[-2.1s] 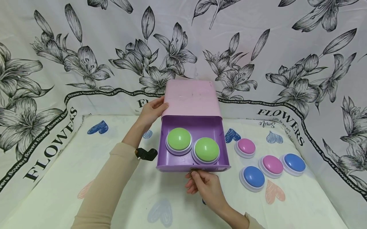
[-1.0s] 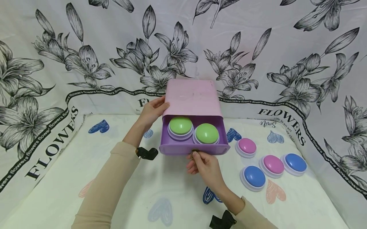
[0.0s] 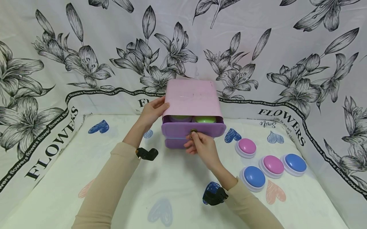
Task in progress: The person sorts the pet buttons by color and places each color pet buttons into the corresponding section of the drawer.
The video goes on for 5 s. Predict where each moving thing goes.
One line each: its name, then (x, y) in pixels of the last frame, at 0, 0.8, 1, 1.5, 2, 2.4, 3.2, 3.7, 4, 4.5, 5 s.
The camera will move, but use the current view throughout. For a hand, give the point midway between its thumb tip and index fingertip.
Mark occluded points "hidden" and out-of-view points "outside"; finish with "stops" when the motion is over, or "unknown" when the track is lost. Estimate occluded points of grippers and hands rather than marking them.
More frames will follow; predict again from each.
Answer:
right hand: (185, 136) (183, 127) (183, 125) (183, 125) (183, 127) (189, 133) (186, 142) (181, 142) (180, 139) (181, 140) (182, 141)

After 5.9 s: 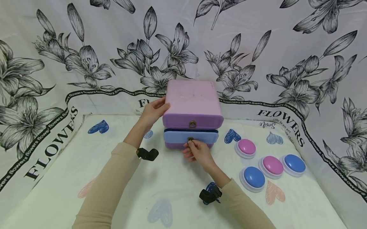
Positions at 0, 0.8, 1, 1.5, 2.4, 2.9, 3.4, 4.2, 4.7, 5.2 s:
blue plastic drawer: (191, 137) (192, 141) (192, 142) (192, 144) (191, 149) (191, 152) (191, 154) stops
right hand: (183, 144) (184, 153) (184, 155) (184, 161) (184, 173) (183, 179) (183, 184) (183, 187) stops

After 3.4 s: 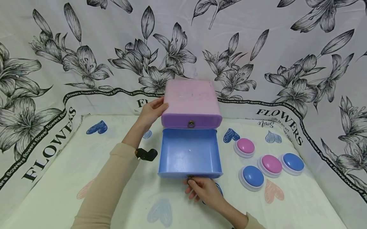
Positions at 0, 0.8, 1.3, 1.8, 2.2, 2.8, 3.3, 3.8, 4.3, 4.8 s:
right hand: (182, 184) (182, 187) (182, 189) (181, 190) (188, 192) (212, 192) (241, 173) (250, 171) (250, 175) (251, 176)

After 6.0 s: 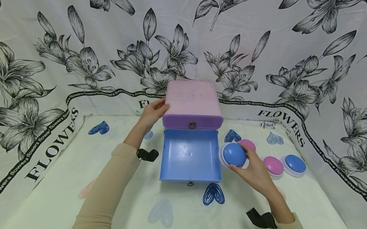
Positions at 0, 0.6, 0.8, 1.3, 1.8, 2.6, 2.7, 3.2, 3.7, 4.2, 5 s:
blue pet button: (233, 156) (210, 153) (202, 154) (187, 155) (180, 156) stops
right hand: (230, 155) (206, 153) (199, 154) (183, 155) (175, 155) (174, 156) (174, 156) (180, 154) (212, 145) (255, 142) (297, 154)

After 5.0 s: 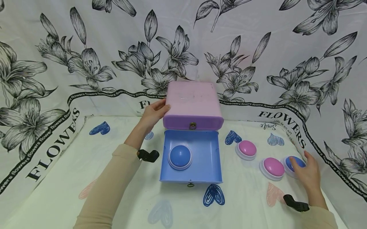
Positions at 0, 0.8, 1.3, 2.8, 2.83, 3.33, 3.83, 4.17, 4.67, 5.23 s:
blue pet button: (295, 165) (295, 166) (296, 162) (260, 144) (260, 144) (241, 144) (224, 150) (214, 156) (205, 163) (204, 163)
right hand: (298, 156) (295, 163) (297, 160) (258, 141) (257, 141) (238, 143) (219, 149) (208, 156) (200, 162) (198, 164)

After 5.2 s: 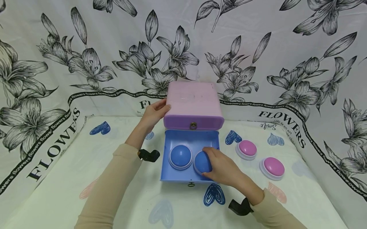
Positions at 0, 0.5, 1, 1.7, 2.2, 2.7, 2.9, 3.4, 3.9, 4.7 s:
right hand: (198, 163) (199, 163) (197, 163) (196, 165) (195, 163) (191, 172) (189, 182) (187, 202) (188, 197) (184, 193)

